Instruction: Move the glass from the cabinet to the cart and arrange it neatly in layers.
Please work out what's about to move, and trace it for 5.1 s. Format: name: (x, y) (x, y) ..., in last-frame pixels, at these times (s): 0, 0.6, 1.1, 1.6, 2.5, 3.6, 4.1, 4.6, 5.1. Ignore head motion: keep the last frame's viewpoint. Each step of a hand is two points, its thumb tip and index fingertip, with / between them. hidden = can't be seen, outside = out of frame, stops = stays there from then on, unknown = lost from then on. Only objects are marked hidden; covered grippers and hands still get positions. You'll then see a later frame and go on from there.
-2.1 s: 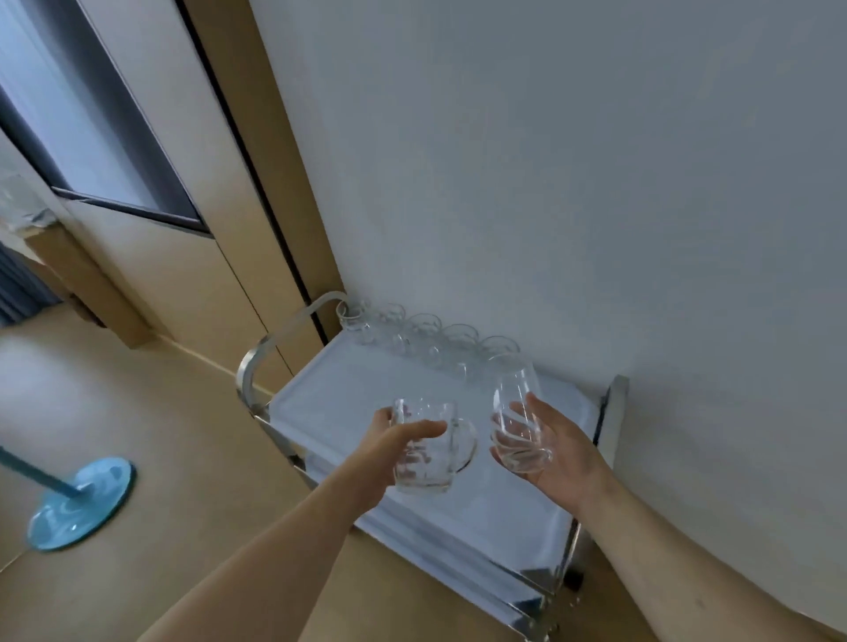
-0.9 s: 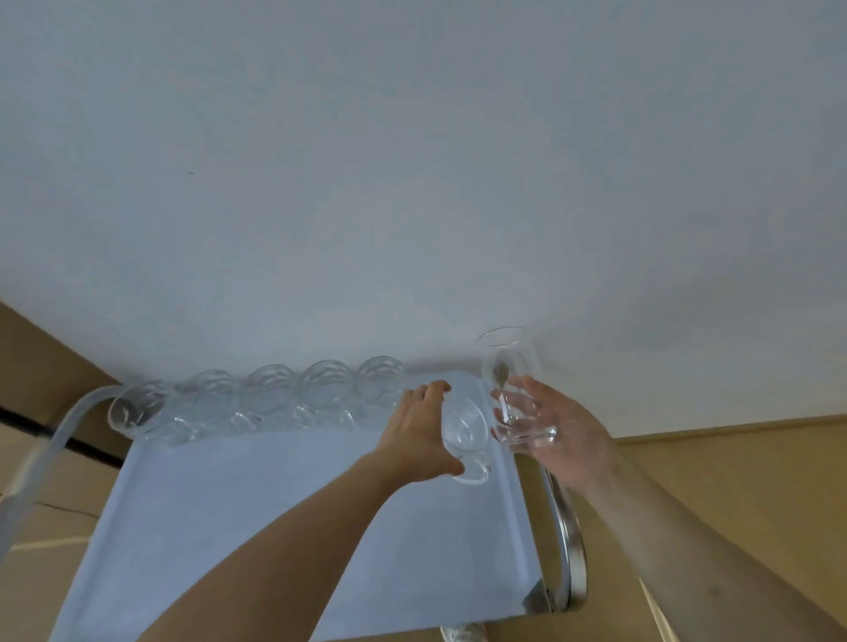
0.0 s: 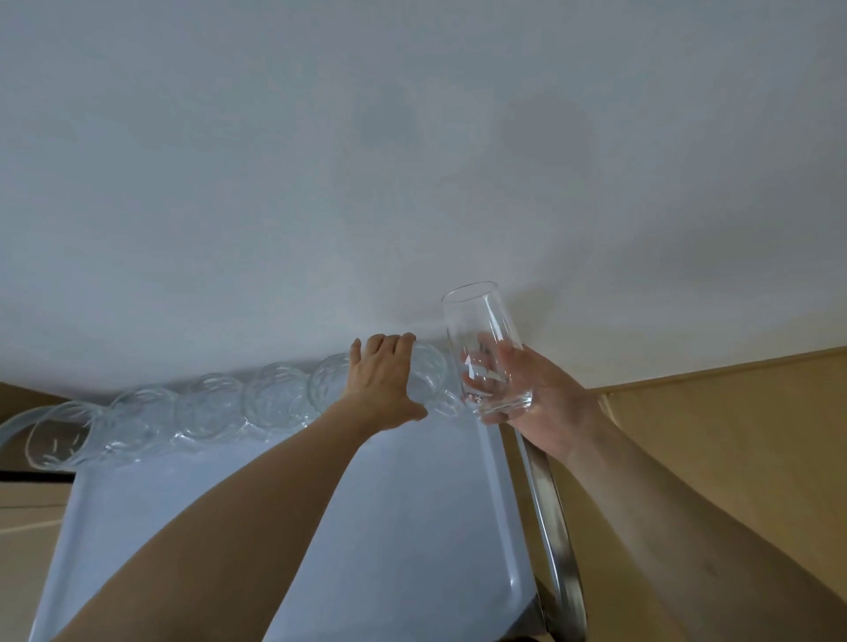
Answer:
tall clear glass tumbler: (486, 349) (464, 381) (315, 532) outside outside outside (328, 624) (357, 560) (370, 483)
left hand: (427, 410)/(411, 333) (403, 409)/(400, 330) (285, 465)/(262, 393) (166, 623)/(145, 542) outside (287, 625)/(273, 591) (323, 565)/(314, 536) (343, 515)/(335, 490) (351, 524)/(346, 503)
right hand: (491, 344)/(463, 341) (474, 374)/(450, 361) (332, 497)/(346, 458) outside outside outside/(320, 621) (322, 615)/(350, 568) (352, 552)/(379, 520) (361, 480)/(390, 450)

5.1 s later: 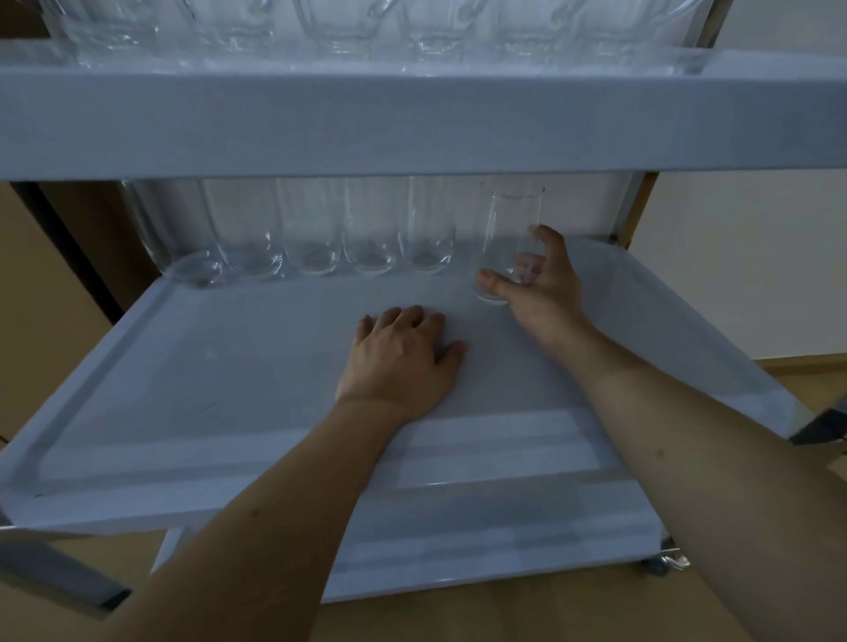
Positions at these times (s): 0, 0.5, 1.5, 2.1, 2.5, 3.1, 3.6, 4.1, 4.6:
tall clear glass tumbler: (508, 245) (490, 223) (484, 235) hidden hidden hidden hidden hidden hidden
left hand: (458, 341)/(438, 330) (459, 340)/(438, 332) (458, 339)/(433, 332) (525, 412)/(488, 358) unknown
right hand: (476, 275)/(526, 233) (462, 243)/(513, 219) (477, 318)/(525, 273) (568, 437)/(609, 365) unknown

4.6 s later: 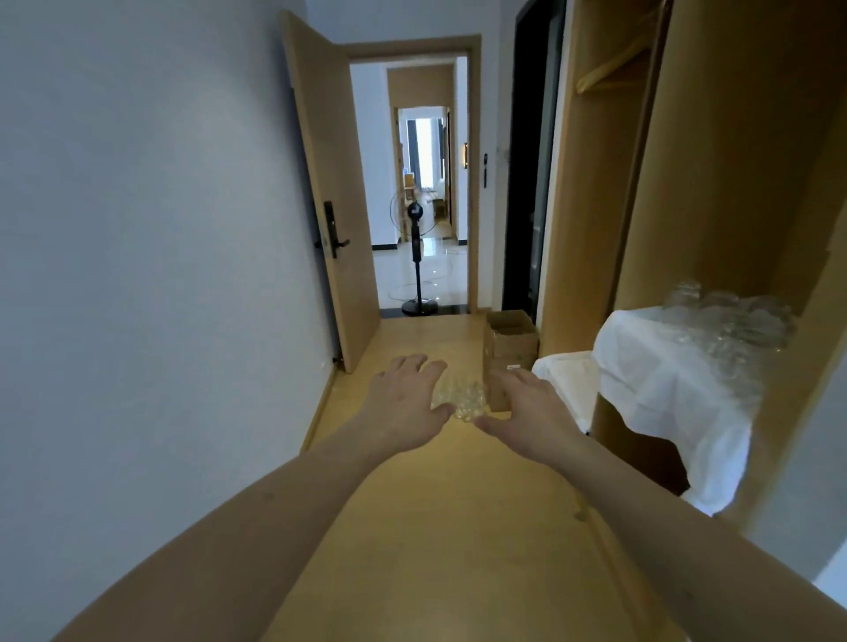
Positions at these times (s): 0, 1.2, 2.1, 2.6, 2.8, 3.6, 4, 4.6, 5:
tall clear glass tumbler: hidden (767, 312) (767, 312) (767, 312) (767, 312) (768, 316) (797, 269) (799, 204) (736, 196)
dimpled glass mug with handle: hidden (809, 347) (809, 347) (809, 347) (807, 347) (800, 346) (834, 314) (845, 220) (804, 235)
left hand: (454, 401)/(443, 359) (521, 293)/(525, 277) (630, 281)/(641, 266) (707, 291)/(724, 276) (736, 288)/(755, 274) (766, 318)/(805, 318) (790, 285)/(820, 270) (798, 203)/(797, 209) (741, 205)/(732, 202)
right hand: (470, 414)/(488, 369) (527, 305)/(551, 289) (631, 298)/(662, 286) (708, 301)/(748, 296) (736, 299)/(778, 297) (770, 341)/(819, 333) (800, 306)/outside (842, 208)/outside (797, 223)/(804, 233)

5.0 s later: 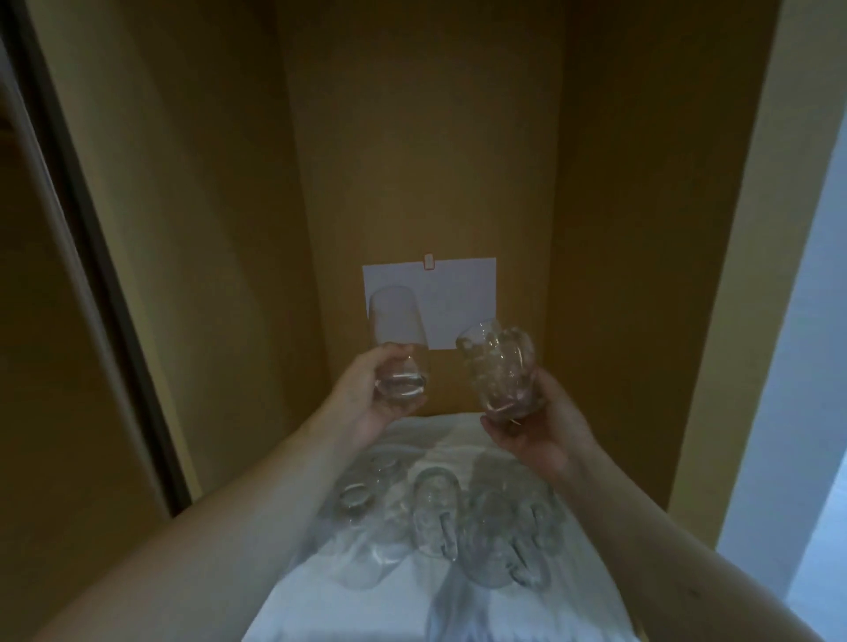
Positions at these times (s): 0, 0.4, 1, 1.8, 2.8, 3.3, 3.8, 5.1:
tall clear glass tumbler: (398, 344) (386, 394) (413, 449) hidden hidden hidden hidden hidden
dimpled glass mug with handle: (500, 372) (502, 425) (517, 520) hidden hidden hidden hidden hidden
left hand: (412, 357)/(409, 357) (413, 375)/(404, 389) (434, 459)/(455, 443) unknown
right hand: (516, 365)/(499, 369) (498, 412)/(480, 412) (493, 512)/(494, 481) unknown

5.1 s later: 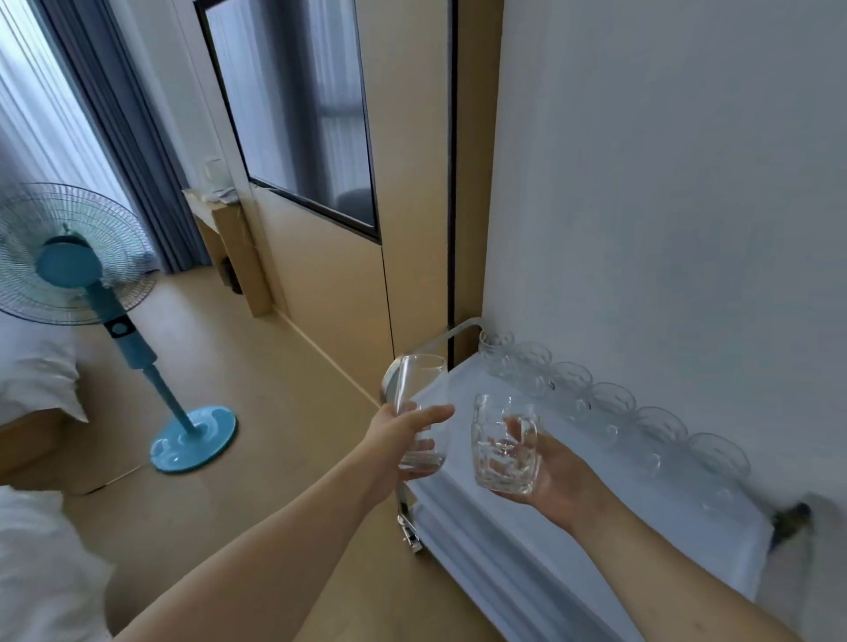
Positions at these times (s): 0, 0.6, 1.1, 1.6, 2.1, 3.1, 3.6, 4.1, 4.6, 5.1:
tall clear glass tumbler: (420, 416) (412, 378) (435, 351) (440, 358) (445, 364) (428, 366) (440, 399) (419, 466) (417, 513) (435, 517)
dimpled glass mug with handle: (506, 443) (486, 414) (485, 392) (477, 390) (479, 385) (485, 377) (478, 370) stops
left hand: (457, 413)/(426, 410) (439, 377)/(418, 379) (455, 357)/(434, 364) (456, 375)/(435, 370) (460, 386)/(441, 377) (438, 391)/(435, 379) (450, 429)/(445, 405) (433, 501)/(429, 466) (419, 555)/(421, 512) (445, 546)/(441, 509)
right hand: (509, 425)/(496, 424) (466, 397)/(483, 390) (466, 382)/(491, 369) (461, 382)/(483, 362) (467, 386)/(489, 366) (475, 378)/(486, 361) (481, 427)/(505, 421) (465, 520)/(493, 507) (450, 556)/(478, 542) (463, 556)/(486, 537)

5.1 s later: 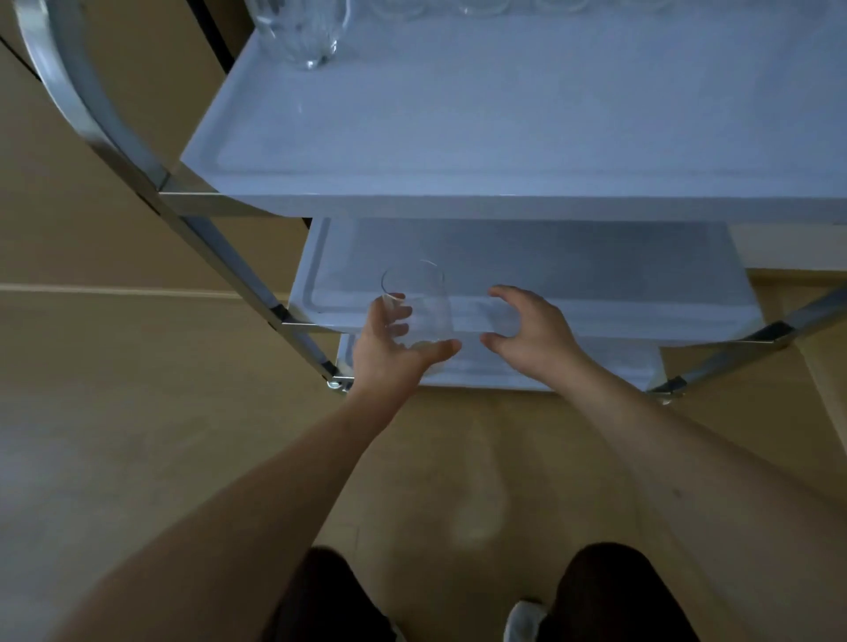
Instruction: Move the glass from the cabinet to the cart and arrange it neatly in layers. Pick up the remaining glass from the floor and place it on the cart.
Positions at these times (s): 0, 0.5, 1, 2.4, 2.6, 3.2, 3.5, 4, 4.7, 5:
tall clear glass tumbler: (418, 308) (427, 282) (530, 275) (630, 156) (629, 152) (625, 153) (616, 175) hidden hidden hidden
left hand: (459, 340)/(407, 300) (460, 302)/(413, 260) (556, 298)/(511, 250) (568, 278)/(547, 249) (568, 279)/(547, 246) (566, 276)/(548, 248) (568, 277)/(547, 247) (559, 316)/(540, 282) outside unknown
right hand: (480, 335)/(490, 289) (482, 312)/(490, 273) (509, 320)/(545, 264) (599, 177)/(638, 165) (599, 172)/(635, 165) (597, 186)/(642, 168) (586, 253)/(615, 221) (600, 339)/(627, 306) unknown

